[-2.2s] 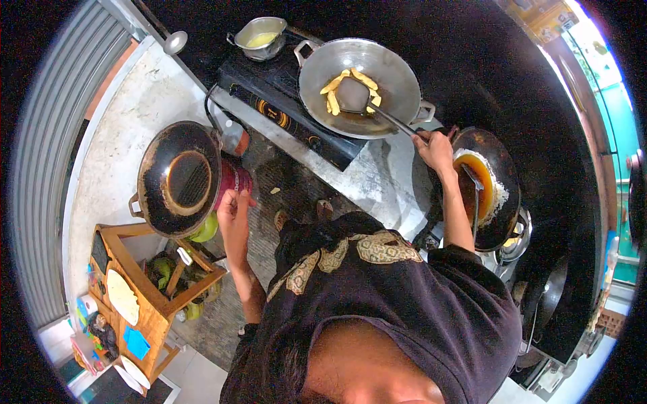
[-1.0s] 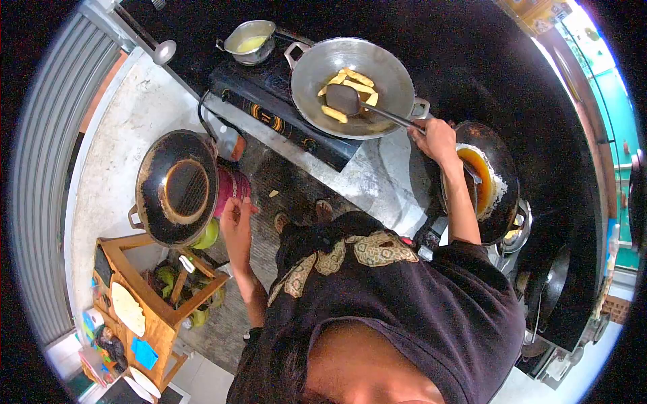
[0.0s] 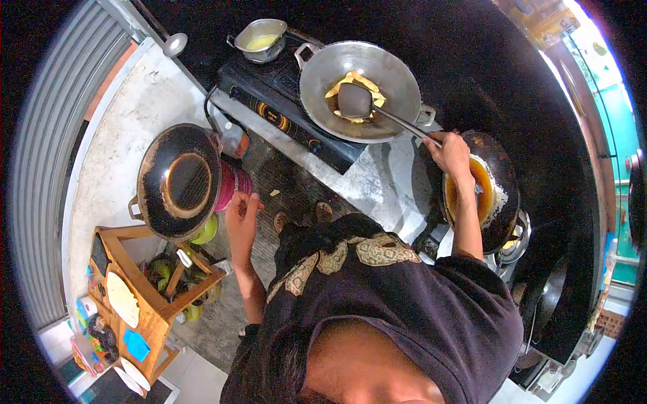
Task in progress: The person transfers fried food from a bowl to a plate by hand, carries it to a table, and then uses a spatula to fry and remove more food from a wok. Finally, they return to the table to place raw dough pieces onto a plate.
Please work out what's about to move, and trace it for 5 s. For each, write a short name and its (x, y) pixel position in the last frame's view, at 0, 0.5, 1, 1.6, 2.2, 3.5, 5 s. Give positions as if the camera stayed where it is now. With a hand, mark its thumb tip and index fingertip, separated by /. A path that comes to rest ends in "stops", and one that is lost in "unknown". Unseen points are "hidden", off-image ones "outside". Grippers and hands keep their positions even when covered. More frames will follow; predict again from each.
long metal spatula: (392, 117) (401, 109) (395, 115) (389, 117) (413, 92) (391, 95) (397, 103)
right hand: (427, 140)/(432, 135) (428, 131)/(433, 127) (425, 137)/(430, 133) (418, 138)/(423, 134) (438, 116)/(444, 113) (421, 112)/(427, 110) (428, 126)/(432, 124)

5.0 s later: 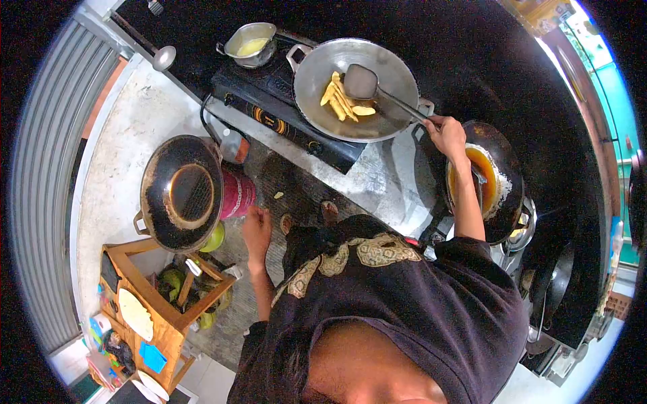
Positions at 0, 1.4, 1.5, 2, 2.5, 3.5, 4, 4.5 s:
long metal spatula: (394, 100) (402, 103) (401, 105) (385, 114) (412, 99) (389, 94) (389, 117) (361, 105)
bunch of golden fried pieces: (342, 99) (336, 90) (335, 89) (324, 87) (338, 88) (319, 92) (323, 94) (322, 79)
left hand: (267, 209)/(262, 213) (266, 197)/(260, 195) (265, 194)/(259, 192) (259, 191)/(254, 187) (261, 192)/(255, 191) (264, 199)/(259, 197) (263, 206)/(257, 204) (254, 210)/(248, 208)
right hand: (427, 121)/(431, 120) (437, 124)/(443, 126) (435, 124)/(442, 126) (419, 143)/(427, 143) (434, 114)/(443, 118) (419, 114)/(427, 113) (417, 122)/(428, 137) (388, 118)/(396, 131)

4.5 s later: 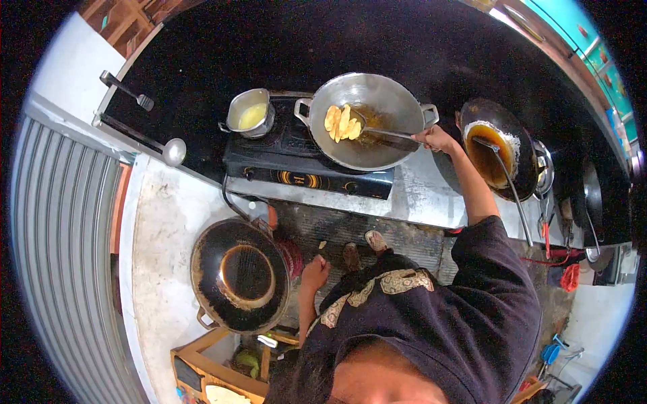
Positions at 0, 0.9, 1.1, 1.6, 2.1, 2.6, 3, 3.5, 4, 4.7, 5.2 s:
long metal spatula: (384, 133) (377, 128) (376, 128) (375, 125) (373, 123) (373, 124) (373, 123) (373, 122) (375, 125) stops
left hand: (328, 264)/(321, 264) (334, 261)/(327, 258) (334, 261)/(327, 258) (332, 257)/(325, 255) (332, 255)/(324, 254) (332, 253)/(324, 253) (332, 252)/(325, 252) (332, 252)/(325, 251) (324, 258)/(317, 256) (302, 181)/(300, 180) (320, 117)/(320, 113)
right hand: (411, 136)/(422, 143) (396, 144)/(403, 141) (396, 144)/(402, 141) (394, 140)/(401, 137) (393, 139)/(401, 135) (392, 137)/(400, 134) (391, 137)/(400, 134) (391, 137)/(401, 136) (404, 132)/(411, 139) stops

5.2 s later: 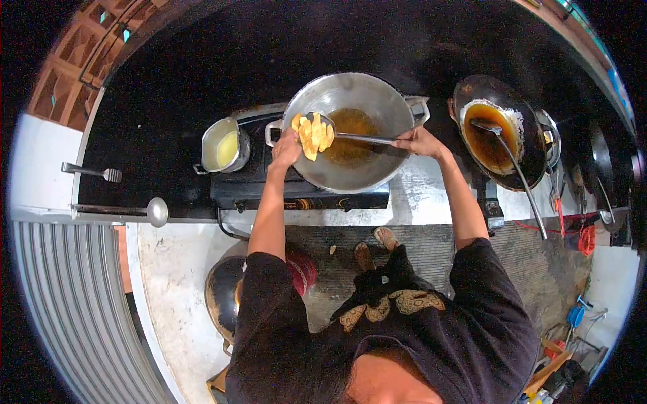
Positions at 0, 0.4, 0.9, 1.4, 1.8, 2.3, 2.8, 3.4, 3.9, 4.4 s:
long metal spatula: (361, 138) (364, 139) (369, 152) (386, 156) (496, 169) (622, 210) (599, 181) (595, 160) (571, 162) (562, 163)
bunch of golden fried pieces: (313, 134) (315, 137) (311, 140) (313, 136) (389, 108) (564, 138) (557, 144) (544, 144) stops
left hand: (294, 141)/(293, 135) (266, 150)/(262, 141) (298, 256)/(290, 248) (312, 242)/(306, 230) (347, 258)/(346, 254) (399, 275)/(398, 272) (429, 283)/(428, 278) (434, 286)/(433, 283) (444, 282)/(441, 281) (444, 293)/(437, 299)
right hand: (395, 145)/(397, 147) (396, 148)/(398, 149) (403, 158)/(404, 163) (413, 166)/(411, 170) (502, 183)/(495, 183) (606, 215)/(601, 218) (586, 192)/(583, 193) (577, 175)/(580, 168) (556, 184)/(561, 173) (552, 175)/(553, 172)

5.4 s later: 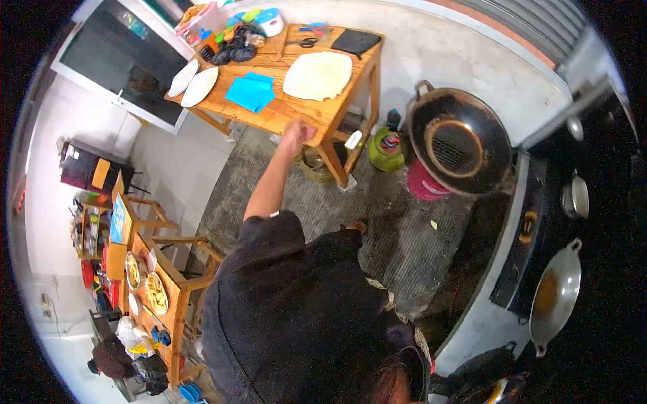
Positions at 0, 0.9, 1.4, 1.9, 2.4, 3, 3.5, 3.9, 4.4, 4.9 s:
white plate of raw dough slices: (317, 76) (327, 72) (423, 120) (519, 262) (528, 294) (534, 295) (528, 291) (530, 263) (536, 283) (535, 296)
raw dough slice: hidden hidden hidden hidden hidden (556, 279) (572, 287) (550, 310) (551, 302) (551, 302)
left hand: (303, 118)/(311, 123) (294, 73)/(306, 74) (375, 85)/(389, 97) (524, 211)/(522, 224) (547, 250)/(541, 260) (555, 250)/(547, 259) (543, 251)/(536, 259) (538, 230)/(532, 237) (547, 248)/(540, 256) (549, 261)/(541, 269)
right hand: (405, 321)/(412, 319) (410, 256)/(412, 258) (424, 157)/(441, 139) (514, 271)/(526, 257) (533, 298)/(541, 287) (545, 288)/(549, 284) (577, 292)/(573, 289) (552, 308)/(551, 313) (561, 280)/(567, 270) (553, 292)/(559, 286)

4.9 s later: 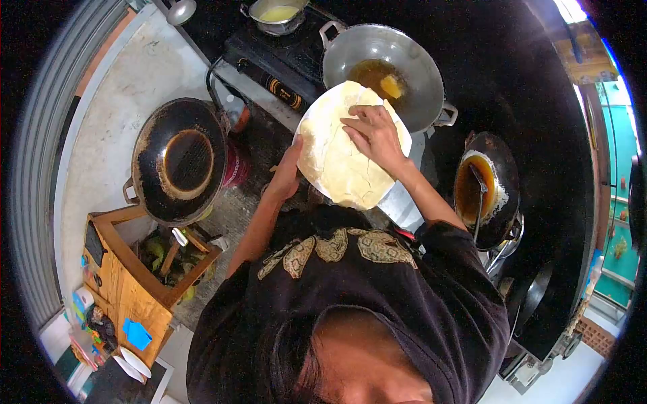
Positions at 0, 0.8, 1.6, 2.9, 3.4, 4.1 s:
white plate of raw dough slices: (352, 145) (359, 158) (365, 163) (348, 144) (345, 137) (326, 131)
left hand: (298, 136)/(315, 134) (311, 142)/(328, 143) (318, 146)/(332, 145) (295, 151)/(308, 142) (302, 159)/(307, 147) (293, 159)/(291, 149)
right hand: (351, 132)/(346, 120) (365, 141)/(343, 136) (373, 131)/(352, 123) (396, 171)/(405, 163) (369, 154)/(384, 147) (354, 135)/(359, 133)

